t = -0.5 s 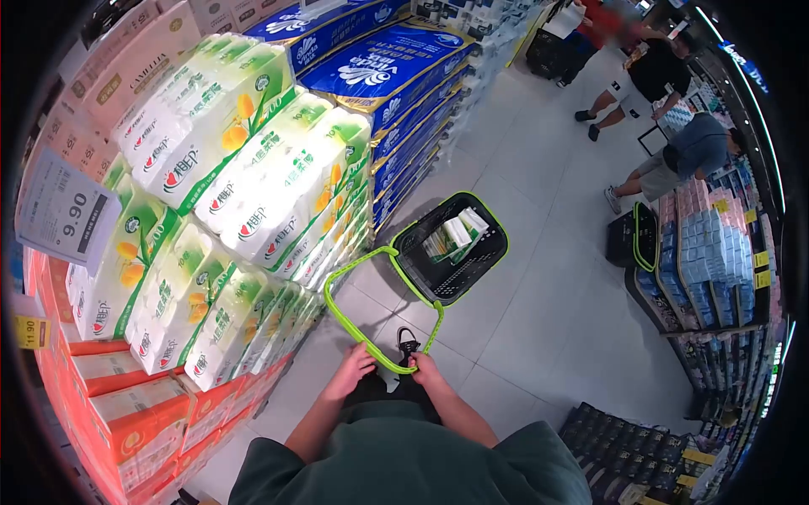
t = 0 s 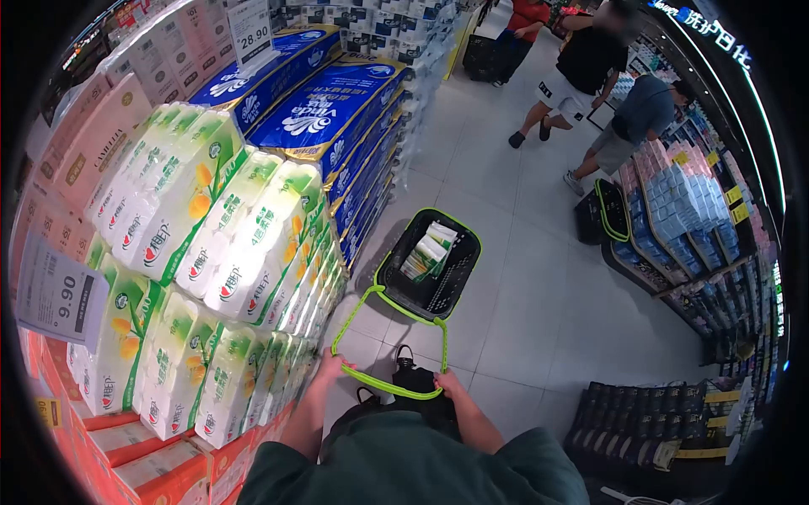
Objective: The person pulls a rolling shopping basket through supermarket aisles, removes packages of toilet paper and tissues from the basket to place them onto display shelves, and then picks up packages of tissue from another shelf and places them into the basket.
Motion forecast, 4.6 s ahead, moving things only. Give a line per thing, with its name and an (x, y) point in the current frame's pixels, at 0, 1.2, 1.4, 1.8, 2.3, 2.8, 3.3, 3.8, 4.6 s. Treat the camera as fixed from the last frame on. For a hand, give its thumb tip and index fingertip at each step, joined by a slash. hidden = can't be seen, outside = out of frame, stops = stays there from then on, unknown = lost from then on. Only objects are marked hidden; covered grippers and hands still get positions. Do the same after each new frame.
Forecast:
black rolling shopping basket with green handle: (427, 266) (474, 104) (476, 88) (511, 71) (521, 55) (496, 38) (488, 28) (469, 20) (414, 6)
left hand: (342, 358)/(337, 350) (423, 211)/(413, 221) (434, 193)/(423, 202) (484, 172)/(471, 176) (518, 145)/(509, 147) (520, 109)/(514, 111) (510, 90)/(506, 91) (486, 72)/(483, 75) (432, 51)/(431, 58)
right hand: (434, 373)/(436, 373) (501, 239)/(497, 245) (505, 222)/(503, 227) (537, 187)/(541, 188) (548, 141)/(549, 142) (536, 102)/(538, 103) (516, 79)/(517, 79) (485, 64)/(486, 64) (431, 45)/(433, 46)

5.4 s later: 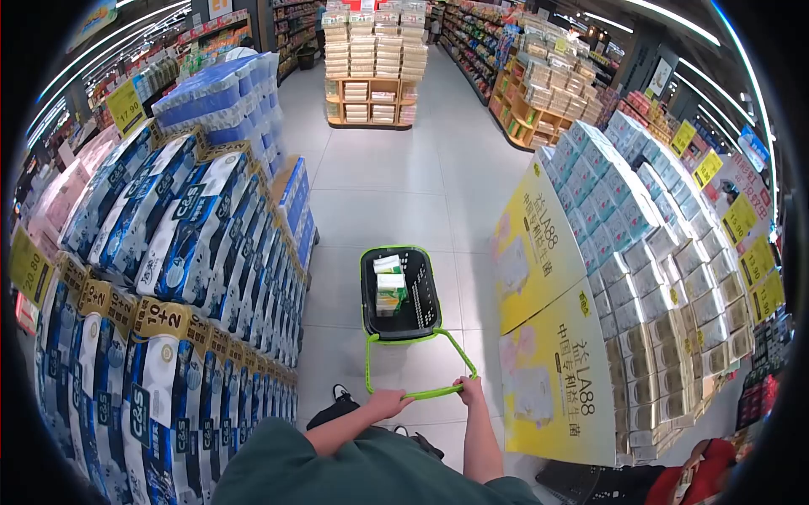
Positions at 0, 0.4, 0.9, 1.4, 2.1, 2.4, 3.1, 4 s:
black rolling shopping basket with green handle: (401, 295) (367, 259) (324, 232) (331, 197) (325, 187) (300, 198) (301, 219) (301, 219)
left hand: (413, 400)/(402, 399) (380, 355)/(372, 356) (349, 324)/(342, 328) (315, 280)/(309, 293) (295, 290)/(290, 298) (292, 295)/(289, 302) (276, 300)/(266, 307) (204, 280)/(203, 276)
right hand: (458, 379)/(466, 375) (435, 339)/(435, 338) (408, 317)/(407, 317) (389, 292)/(388, 298) (350, 295)/(355, 300) (297, 242)/(296, 237) (220, 221)/(195, 206) (234, 149)/(243, 146)

